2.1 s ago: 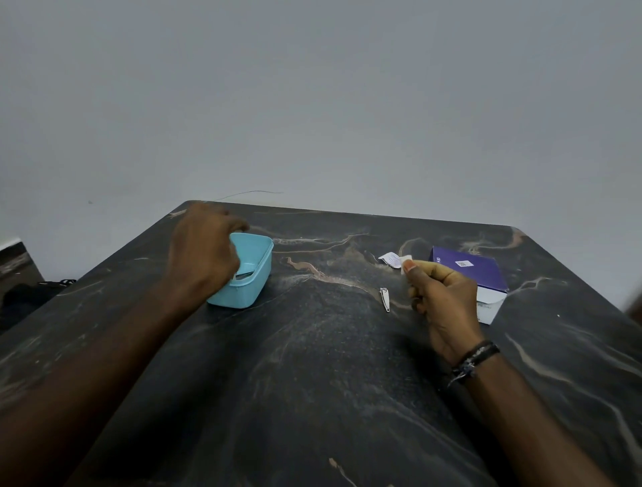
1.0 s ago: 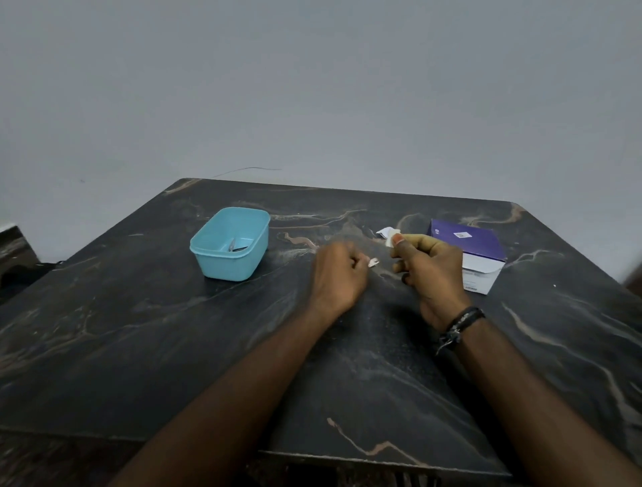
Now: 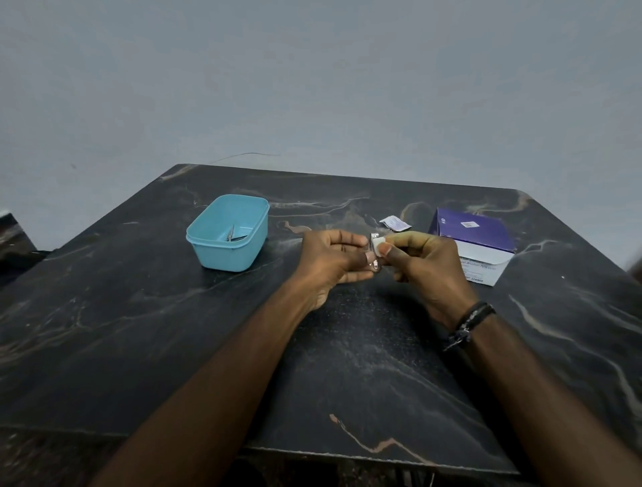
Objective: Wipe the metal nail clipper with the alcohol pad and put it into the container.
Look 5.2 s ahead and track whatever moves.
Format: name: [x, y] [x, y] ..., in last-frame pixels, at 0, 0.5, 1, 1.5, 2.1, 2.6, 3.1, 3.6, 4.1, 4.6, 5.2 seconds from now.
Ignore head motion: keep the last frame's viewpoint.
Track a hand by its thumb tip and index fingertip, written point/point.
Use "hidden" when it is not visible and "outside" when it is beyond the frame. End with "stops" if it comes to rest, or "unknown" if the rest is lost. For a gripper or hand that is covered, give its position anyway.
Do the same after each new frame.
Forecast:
metal nail clipper: [374, 252] [371, 245] [372, 245] [367, 242] [368, 235] [361, 226] [360, 229] [367, 236] [372, 243] [371, 237] [365, 235]
left hand: [373, 258]/[365, 246] [376, 262]/[375, 248] [375, 254]/[374, 244] [372, 250]/[375, 240] [374, 245]/[372, 234] [372, 238]/[363, 225] [362, 232]/[360, 227] [371, 236]/[365, 235] [353, 244]/[359, 233] [352, 233]/[353, 209] [373, 228]/[364, 221]
right hand: [380, 245]/[378, 245] [378, 249]/[380, 246] [380, 244]/[382, 243] [387, 244]/[387, 242] [386, 247]/[384, 249] [375, 239]/[380, 240] [386, 240]/[379, 244] [373, 244]/[373, 255] [381, 250]/[381, 265] [382, 252]/[384, 269] [374, 252]/[374, 269]

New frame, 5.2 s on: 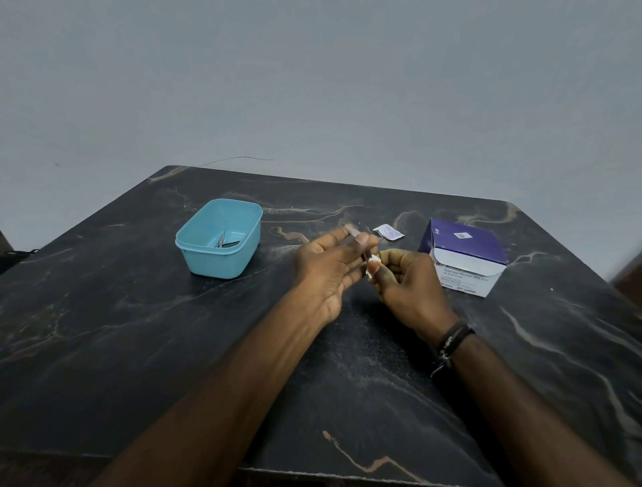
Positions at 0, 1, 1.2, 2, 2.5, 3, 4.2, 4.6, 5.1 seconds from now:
metal nail clipper: [360, 244] [366, 273] [367, 276] [369, 279] [371, 275] [370, 271] [344, 240] [364, 254] [362, 252]
white alcohol pad: [373, 262] [387, 245] [385, 246] [382, 251] [385, 248] [382, 251] [366, 266] [373, 253] [374, 249]
left hand: [368, 237]/[359, 229] [378, 258]/[371, 252] [381, 260]/[373, 254] [379, 275]/[367, 249] [378, 274]/[368, 249] [376, 272]/[368, 254] [342, 233]/[339, 220] [361, 253]/[371, 237] [365, 266]/[372, 239]
right hand: [369, 261]/[369, 279] [390, 243]/[386, 240] [389, 243]/[385, 238] [380, 249]/[377, 260] [385, 242]/[381, 257] [381, 248]/[379, 263] [366, 263]/[366, 274] [373, 250]/[368, 257] [382, 245]/[376, 252]

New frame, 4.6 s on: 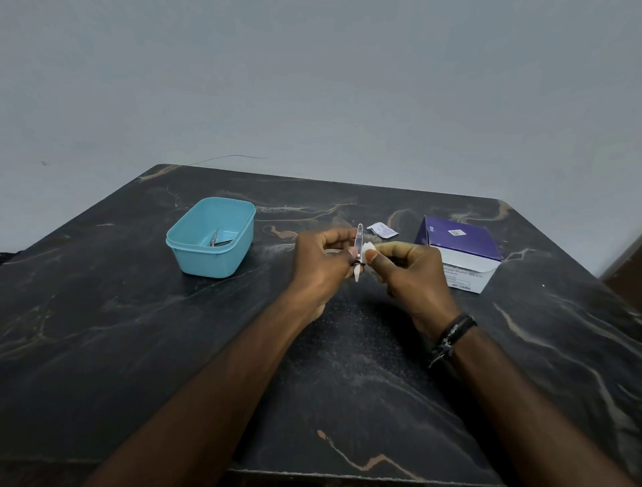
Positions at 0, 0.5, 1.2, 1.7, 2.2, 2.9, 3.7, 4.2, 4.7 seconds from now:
metal nail clipper: [358, 252] [356, 250] [370, 268] [369, 271] [366, 268] [367, 279] [361, 235] [346, 228] [361, 248]
left hand: [355, 251]/[365, 235] [359, 264]/[366, 237] [370, 276]/[372, 247] [371, 288]/[373, 247] [368, 285]/[360, 242] [368, 292]/[364, 250] [361, 245]/[355, 217] [357, 231]/[344, 220] [371, 258]/[355, 238]
right hand: [367, 248]/[362, 255] [376, 243]/[370, 250] [370, 249]/[371, 261] [369, 253]/[369, 264] [364, 257]/[366, 270] [372, 248]/[376, 264] [369, 253]/[372, 256] [369, 248]/[370, 258] [368, 247]/[364, 257]

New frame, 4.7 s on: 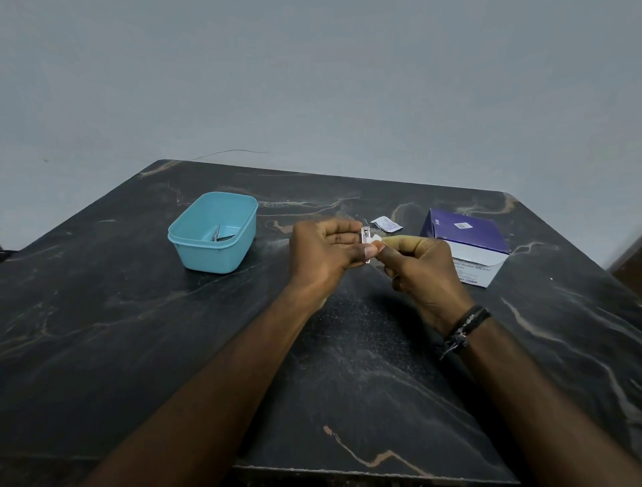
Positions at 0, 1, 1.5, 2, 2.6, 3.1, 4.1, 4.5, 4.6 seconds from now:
metal nail clipper: [366, 242] [365, 250] [366, 250] [374, 261] [368, 257] [336, 227] [265, 160] [230, 216] hidden
white alcohol pad: [375, 242] [374, 250] [371, 254] [379, 243] [374, 245] [366, 250] [361, 253] [376, 241] [378, 240]
left hand: [376, 252]/[359, 232] [373, 265]/[370, 238] [364, 262]/[368, 246] [371, 249]/[370, 242] [366, 242]/[368, 239] [368, 233]/[356, 241] [251, 141]/[261, 137] [228, 206]/[231, 206] [234, 216]/[232, 216]
right hand: [373, 241]/[369, 251] [371, 249]/[369, 259] [369, 253]/[368, 264] [375, 244]/[371, 256] [374, 248]/[368, 255] [364, 251]/[362, 252] [359, 250]/[359, 261] [373, 236]/[373, 254] [376, 235]/[375, 253]

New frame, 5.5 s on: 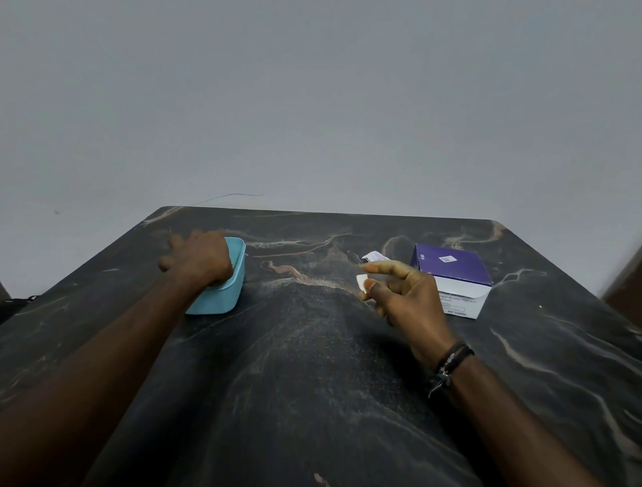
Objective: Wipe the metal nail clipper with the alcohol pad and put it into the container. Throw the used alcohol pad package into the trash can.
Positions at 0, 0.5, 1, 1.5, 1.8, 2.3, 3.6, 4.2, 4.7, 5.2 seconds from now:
white alcohol pad: [362, 282] [364, 283] [364, 275] [378, 271] [364, 274] [357, 277] [359, 292] [358, 287] hidden hidden
printed alcohol pad wrapper: [375, 257] [375, 257] [375, 257] [366, 245] [331, 264] [348, 269] [359, 280] [359, 280] [357, 285] [357, 278]
left hand: [219, 267]/[213, 260] [235, 239]/[238, 226] [378, 246]/[362, 255] [362, 249]/[360, 251] [325, 271]/[331, 260] [349, 277]/[342, 267] [355, 284]/[356, 278] [355, 279]/[357, 270] [349, 272]/[357, 279] [350, 283]/[347, 280]
right hand: [365, 280]/[364, 268] [374, 283]/[367, 278] [368, 269]/[367, 274] [379, 273]/[378, 268] [363, 280]/[367, 268] [360, 277]/[362, 273] [354, 290]/[365, 273] [366, 289]/[364, 277] [371, 278]/[361, 283] [362, 282]/[367, 274]

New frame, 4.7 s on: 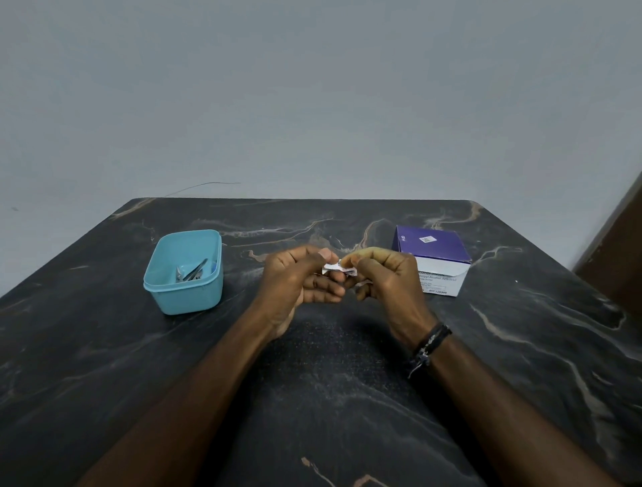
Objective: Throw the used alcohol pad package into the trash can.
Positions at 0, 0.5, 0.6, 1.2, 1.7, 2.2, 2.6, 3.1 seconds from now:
printed alcohol pad wrapper: [339, 269] [339, 262] [336, 259] [353, 257] [615, 322] outside outside outside
left hand: [330, 256]/[338, 263] [332, 268]/[328, 265] [328, 264]/[327, 261] [339, 262]/[333, 258] [576, 323]/[604, 331] outside outside outside
right hand: [352, 262]/[342, 267] [344, 266]/[349, 258] [345, 261]/[347, 256] [362, 256]/[374, 263] [628, 333]/outside outside outside outside

